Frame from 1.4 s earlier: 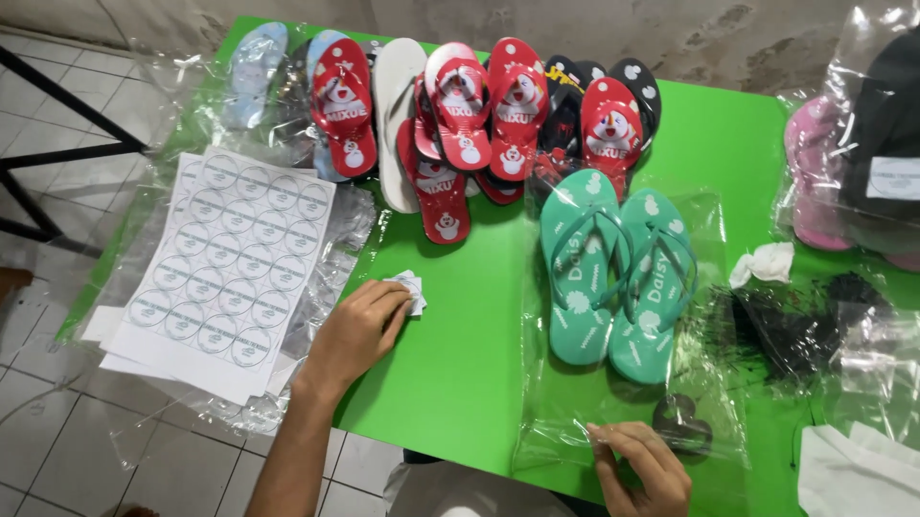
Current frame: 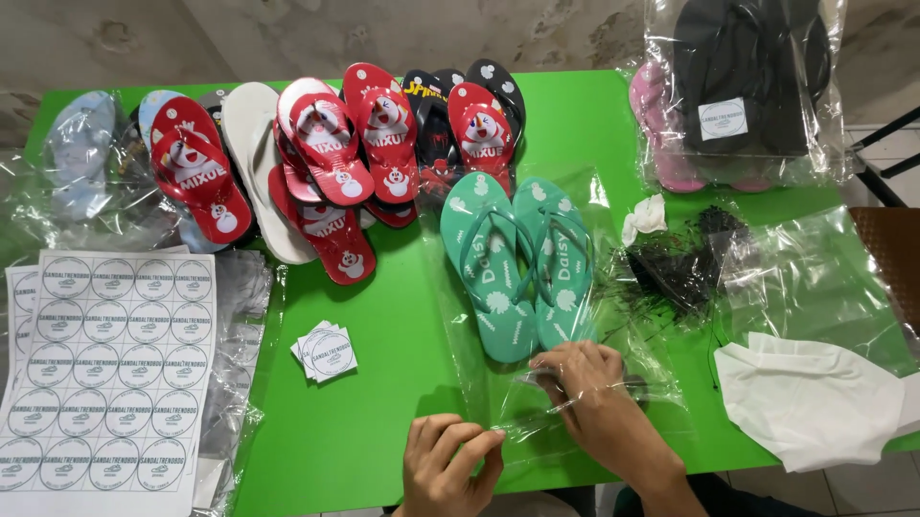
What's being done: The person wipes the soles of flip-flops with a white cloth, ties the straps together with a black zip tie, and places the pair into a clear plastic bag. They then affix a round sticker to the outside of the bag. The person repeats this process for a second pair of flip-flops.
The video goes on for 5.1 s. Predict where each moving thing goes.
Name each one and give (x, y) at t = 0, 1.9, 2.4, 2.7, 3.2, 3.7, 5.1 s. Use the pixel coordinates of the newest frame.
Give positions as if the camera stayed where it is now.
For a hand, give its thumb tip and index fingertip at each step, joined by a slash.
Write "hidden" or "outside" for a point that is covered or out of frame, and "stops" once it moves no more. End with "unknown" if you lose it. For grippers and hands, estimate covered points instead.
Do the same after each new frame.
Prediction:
pair of green Daisy flip-flops: (520, 266) (514, 302) (525, 315) stops
clear plastic bag: (543, 313) (524, 347) (527, 349) (530, 346) (533, 355) stops
right hand: (550, 390)/(534, 365) (530, 450)/(525, 388) (684, 477)/(672, 454) (655, 457)/(650, 446) (658, 479)/(656, 467) (664, 449)/(660, 451) (657, 405)/(651, 390)

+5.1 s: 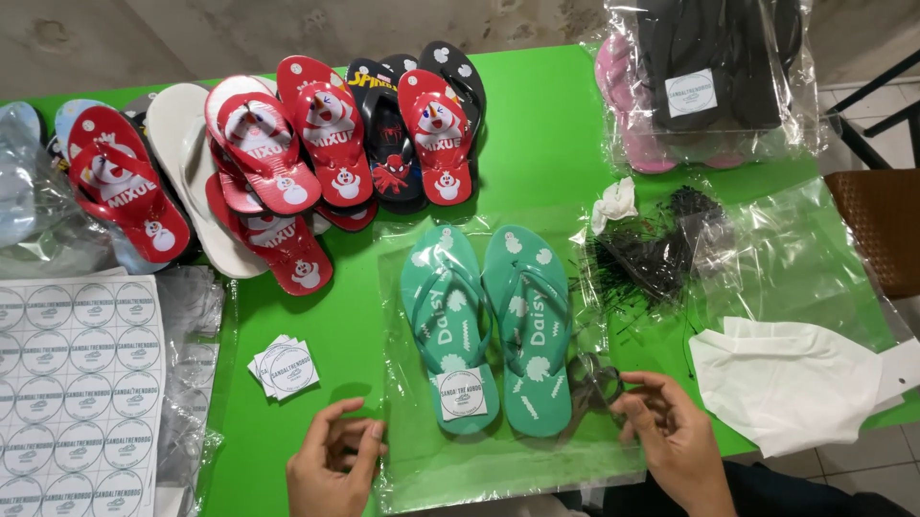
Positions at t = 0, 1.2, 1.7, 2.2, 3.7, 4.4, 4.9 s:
pair of green Daisy flip-flops: (489, 327) (484, 358) (487, 357) (487, 357) (554, 249) (532, 64) (538, 76)
clear plastic bag: (503, 359) (498, 375) (496, 379) (495, 380) (559, 289) (532, 93) (539, 105)
white label with round logo: (460, 393) (460, 393) (460, 393) (460, 393) (509, 352) (533, 134) (533, 137)
right hand: (629, 400)/(624, 382) (634, 509)/(620, 474) (623, 485)/(624, 495) (630, 476)/(637, 485) (607, 351)/(625, 325) (585, 125)/(593, 104) (563, 128)/(567, 103)

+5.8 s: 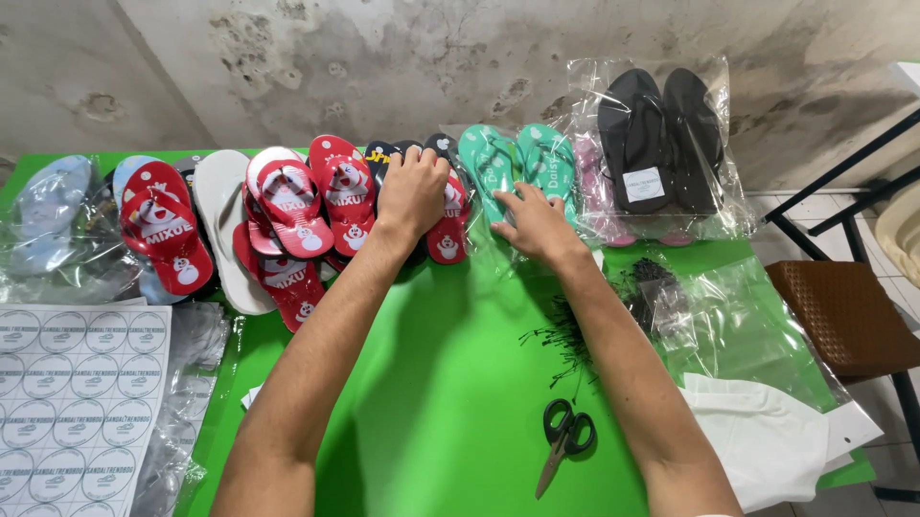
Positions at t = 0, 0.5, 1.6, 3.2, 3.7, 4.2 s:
small red Mixue flip-flop: (443, 213) (411, 187) (415, 193) stops
black scissors: (561, 442) (561, 442) (551, 446) (532, 341) (513, 326) (516, 318)
left hand: (438, 189)/(435, 172) (397, 170)/(390, 157) (425, 348)/(419, 307) outside/(587, 499) outside/(563, 469) unknown
right hand: (495, 225)/(494, 195) (471, 250)/(463, 213) (576, 479)/(533, 445) (522, 346)/(526, 338) (507, 328)/(509, 319) (515, 325)/(515, 316)

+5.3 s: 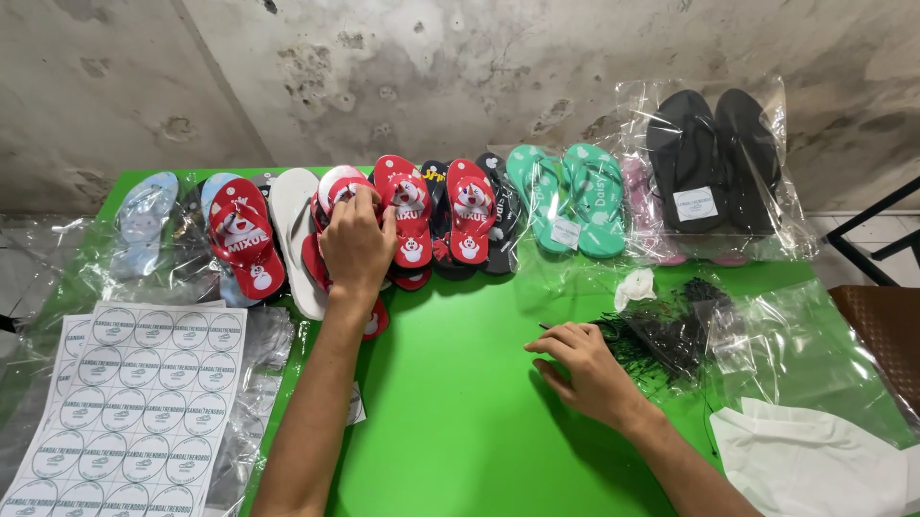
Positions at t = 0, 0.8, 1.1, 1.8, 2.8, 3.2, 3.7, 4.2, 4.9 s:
red Mixue flip-flop: (349, 210) (344, 213) (343, 218) (476, 356) (469, 368) (471, 371) (479, 369) (483, 380) (463, 367)
red Mixue flip-flop: (404, 210) (398, 212) (400, 207) (517, 394) (517, 402) (510, 403) (513, 414) stops
black scissors: (562, 332) (561, 333) (561, 334) (589, 341) (573, 331) stops
left hand: (391, 212)/(376, 209) (380, 212)/(374, 214) (378, 207)/(371, 208) (500, 379)/(495, 374) (448, 348)/(454, 328) (452, 355)/(456, 332) (501, 390)/(469, 320) (496, 387)/(465, 348) (447, 332)/(481, 333)
right hand: (538, 364)/(529, 351) (539, 368)/(530, 351) (541, 362)/(537, 356) (603, 330)/(594, 325) (555, 369)/(549, 354) (545, 366)/(534, 353) (616, 329)/(608, 322) (598, 334)/(590, 328) (621, 313)/(608, 304)

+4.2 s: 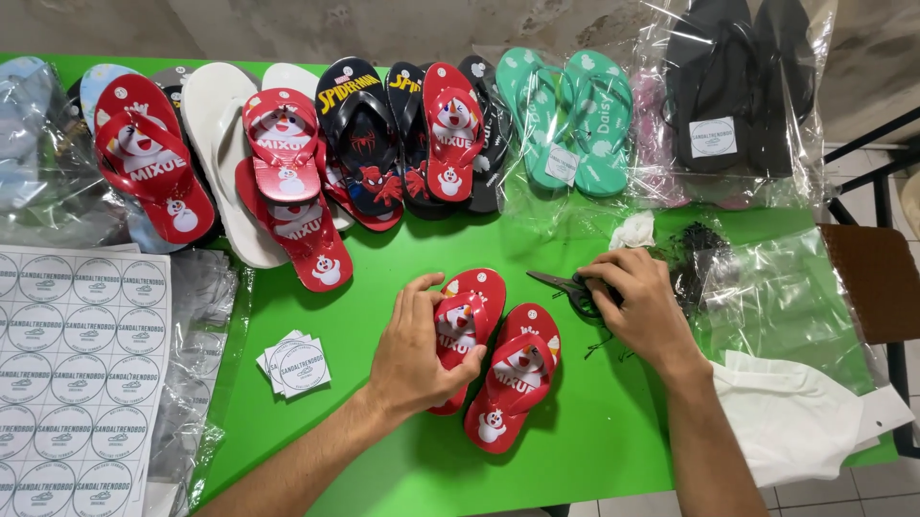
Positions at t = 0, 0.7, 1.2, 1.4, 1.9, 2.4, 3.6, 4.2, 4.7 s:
red Mixue flip-flop: (464, 337) (442, 326) (450, 332) (449, 330) (438, 315) (459, 339) (455, 329) stops
small crumpled white cloth: (632, 231) (632, 231) (654, 223) (663, 225) (551, 278) (513, 292) (496, 283) (489, 311) (476, 329)
left hand: (480, 348)/(445, 303) (424, 286)/(465, 289) (433, 292)/(473, 291) (428, 291)/(486, 293) (412, 288)/(457, 270) (472, 339)/(472, 278) (453, 302)/(462, 271) (439, 298)/(456, 271) (439, 297)/(457, 271)
right hand: (593, 285)/(584, 279) (620, 262)/(606, 251) (635, 247)/(639, 232) (652, 244)/(662, 226) (544, 296)/(569, 259) (524, 291)/(515, 262) (494, 306)/(490, 277) (492, 327)/(487, 307) (479, 341)/(469, 327)

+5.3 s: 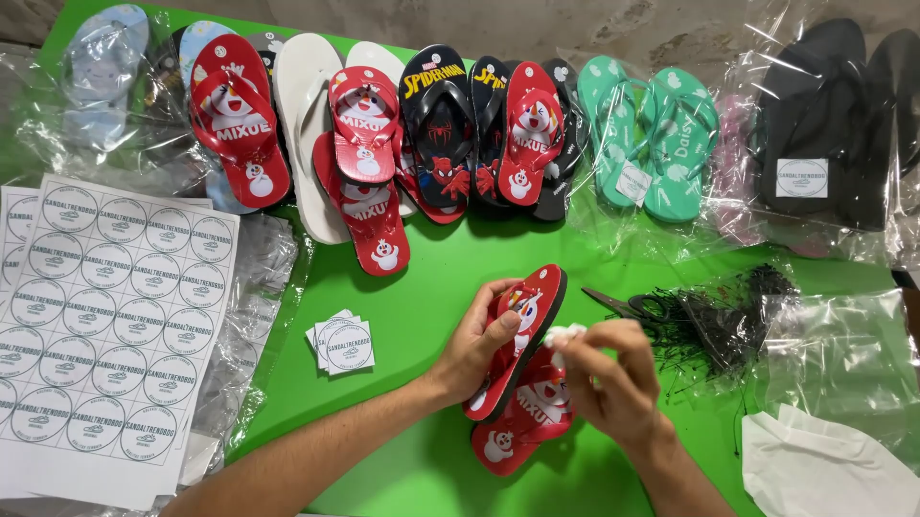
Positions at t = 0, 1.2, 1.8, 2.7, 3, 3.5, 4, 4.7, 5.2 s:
red Mixue flip-flop: (515, 342) (511, 343) (502, 339) (510, 339) (499, 330) (509, 350) (512, 371) (505, 376) (482, 354)
small crumpled white cloth: (563, 340) (555, 327) (520, 371) (490, 393) (494, 417) (514, 385) (534, 355) (542, 344) (560, 327)
left hand: (516, 316)/(524, 289) (491, 306)/(541, 308) (487, 298)/(485, 330) (489, 296)/(505, 322) (485, 302)/(481, 334) (497, 319)/(528, 296) (504, 334)/(546, 313) (500, 339)/(545, 329) (478, 317)/(519, 308)
right hand: (563, 351)/(559, 343) (559, 343)/(555, 326) (531, 383)/(518, 372) (507, 405)/(491, 395) (512, 429)/(490, 422) (532, 386)/(510, 386) (538, 367)/(536, 348) (557, 354)/(548, 344) (560, 344)/(559, 327)

